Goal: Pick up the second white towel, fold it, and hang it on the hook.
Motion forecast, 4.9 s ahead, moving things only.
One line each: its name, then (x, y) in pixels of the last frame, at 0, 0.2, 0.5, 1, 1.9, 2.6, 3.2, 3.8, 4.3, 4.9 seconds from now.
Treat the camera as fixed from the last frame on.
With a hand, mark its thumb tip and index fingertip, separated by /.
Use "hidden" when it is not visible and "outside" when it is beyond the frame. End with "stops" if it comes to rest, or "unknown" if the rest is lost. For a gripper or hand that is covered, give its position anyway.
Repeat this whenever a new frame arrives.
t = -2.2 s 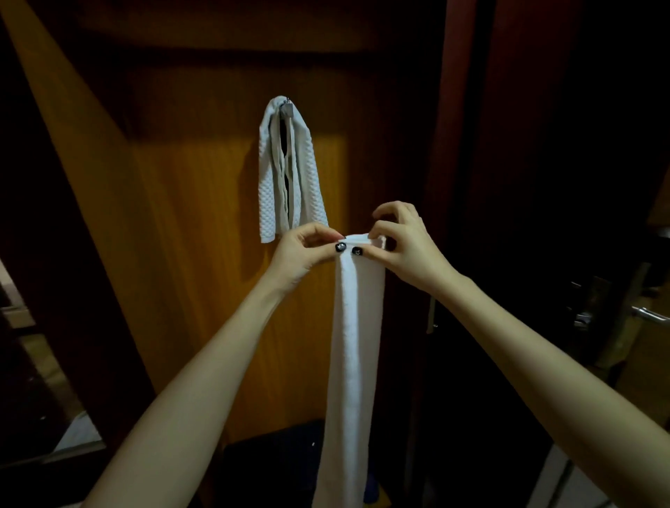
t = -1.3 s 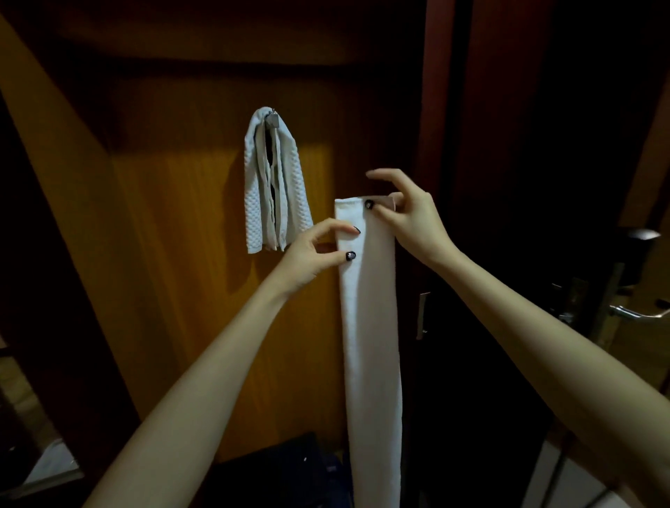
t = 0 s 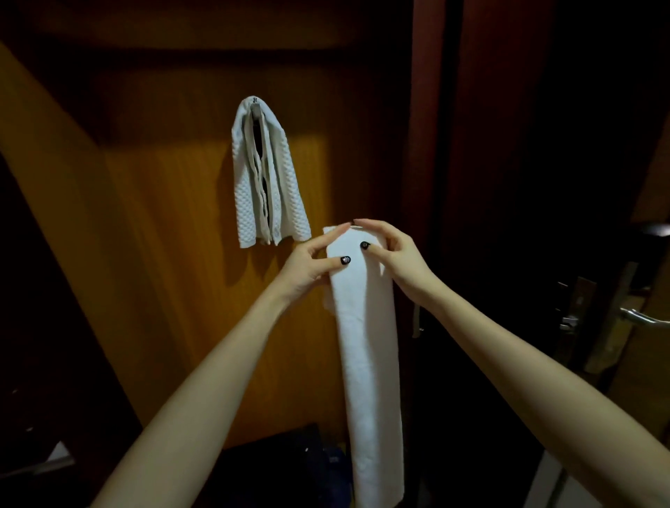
smooth white towel: (368, 335) (359, 313) (345, 280) (325, 253) (300, 164) (249, 79) (244, 91) (252, 89) (251, 89) (247, 92)
left hand: (349, 258)/(350, 224) (339, 236)/(330, 198) (324, 192)/(315, 151) (306, 162)/(291, 115) (218, 144)/(178, 103) (187, 88)/(151, 70) (191, 111)/(171, 105) (231, 173)/(238, 176) (236, 167)/(233, 159) (231, 173)/(234, 172)
right hand: (363, 245)/(355, 222) (352, 262)/(362, 215) (358, 257)/(355, 240) (322, 265)/(331, 215) (339, 175)/(326, 164) (299, 72)/(284, 66) (287, 96)/(281, 92) (289, 142)/(284, 137) (295, 169)/(290, 160) (293, 168)/(287, 162)

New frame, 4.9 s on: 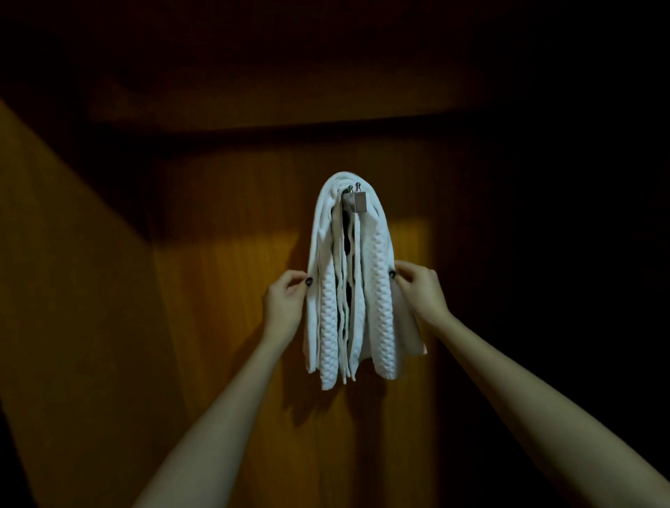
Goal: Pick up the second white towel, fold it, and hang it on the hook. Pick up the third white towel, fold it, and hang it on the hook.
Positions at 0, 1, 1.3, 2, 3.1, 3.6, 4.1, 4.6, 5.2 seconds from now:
left hand: (305, 280)/(309, 279) outside/(389, 499) outside unknown
right hand: (392, 272)/(382, 263) outside/(478, 500) outside unknown

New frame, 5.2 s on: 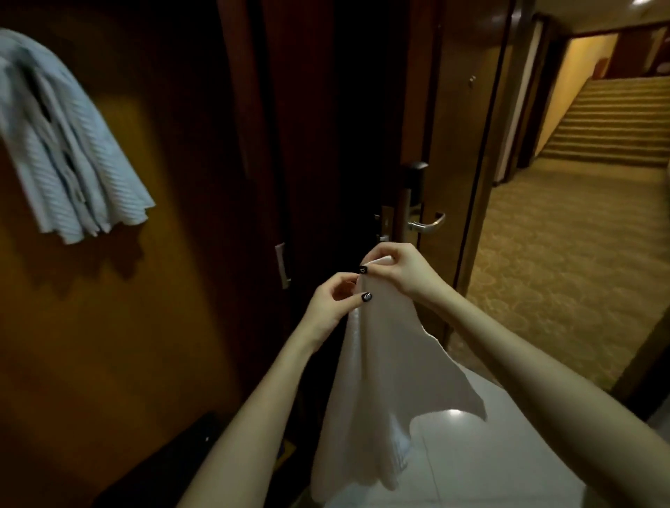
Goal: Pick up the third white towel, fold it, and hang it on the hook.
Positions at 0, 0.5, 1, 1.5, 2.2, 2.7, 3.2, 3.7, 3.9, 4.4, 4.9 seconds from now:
waffle-textured white towel: (377, 388) (326, 352) (299, 351) (264, 363) (201, 368) (211, 386) (211, 400) (206, 402) (209, 401) (198, 416) (213, 412)
left hand: (369, 297)/(366, 282) (315, 242)/(303, 244) (269, 230)/(267, 215) (186, 217)/(185, 210) (50, 249)/(51, 244) (86, 282)/(92, 274) (126, 285)/(134, 275) (125, 292)/(118, 290) (112, 290)/(108, 290) (141, 291)/(134, 288) (136, 290)/(128, 289)
right hand: (363, 265)/(362, 265) (319, 237)/(315, 219) (277, 228)/(272, 217) (284, 302)/(270, 258) (281, 291)/(252, 276) (179, 275)/(165, 273) (164, 273)/(166, 273) (165, 270)/(170, 272) (166, 277)/(171, 276) (182, 286)/(190, 286) (182, 276)/(188, 277)

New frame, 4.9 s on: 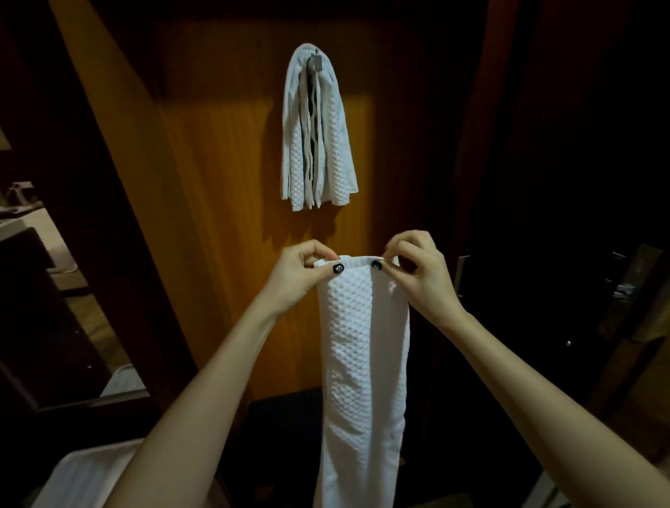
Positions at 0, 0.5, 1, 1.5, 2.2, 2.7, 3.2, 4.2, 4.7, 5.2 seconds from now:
waffle-textured white towel: (363, 398) (365, 387) (321, 371) (321, 361) (316, 357) (357, 349) (353, 371) (344, 374) (338, 374) (357, 354)
left hand: (343, 264)/(339, 261) (339, 247)/(336, 245) (300, 228)/(298, 223) (272, 218)/(267, 213) (257, 220)/(254, 219) (271, 244)/(286, 245) (313, 255)/(327, 248) (329, 237)/(336, 230) (323, 241)/(318, 218) (311, 231)/(326, 219)
right hand: (380, 263)/(385, 266) (398, 263)/(407, 269) (387, 313)/(377, 294) (359, 255)/(369, 271) (387, 216)/(394, 221) (404, 208)/(407, 212) (400, 255)/(382, 253) (337, 246)/(342, 239) (363, 254)/(380, 249) (358, 208)/(355, 178)

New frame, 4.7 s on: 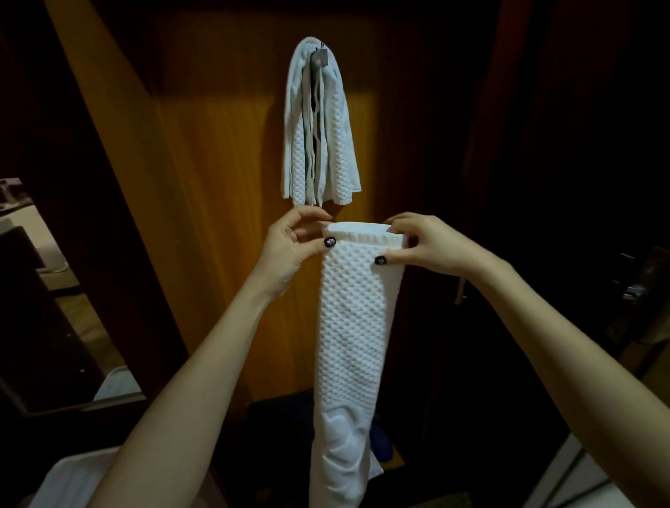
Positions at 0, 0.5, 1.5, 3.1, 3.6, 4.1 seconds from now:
waffle-textured white towel: (351, 382) (371, 362) (373, 335) (402, 264) (428, 269) (441, 265)
left hand: (333, 243)/(329, 220) (320, 233)/(338, 221) (375, 284)/(360, 220) (396, 337)/(377, 318) (409, 309)/(402, 311) (395, 329)/(371, 321)
right hand: (374, 257)/(391, 252) (370, 210)/(368, 178) (409, 200)/(400, 182) (431, 147)/(421, 134) (499, 155)/(494, 141) (540, 180)/(539, 164)

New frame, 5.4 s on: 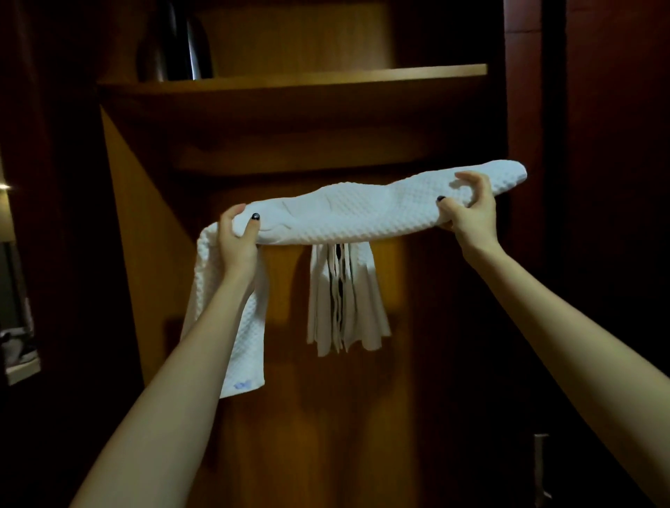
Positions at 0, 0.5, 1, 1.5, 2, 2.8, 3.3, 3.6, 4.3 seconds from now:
waffle-textured white towel: (314, 217) (314, 188) (322, 200) (326, 205) (326, 221) (324, 203) (340, 205) stops
left hand: (255, 219)/(246, 208) (269, 181)/(264, 172) (291, 196)/(289, 187) (283, 208)/(281, 205) (312, 260)/(305, 245) (292, 249)/(293, 220) (297, 241)/(311, 215) (314, 269)/(331, 235) (339, 318)/(344, 294)
right hand: (442, 202)/(454, 178) (424, 187)/(434, 168) (432, 220)/(440, 207) (428, 221)/(437, 209) (400, 278)/(402, 281) (372, 222)/(359, 200) (390, 261)/(378, 235) (371, 268)/(353, 240) (372, 317)/(357, 290)

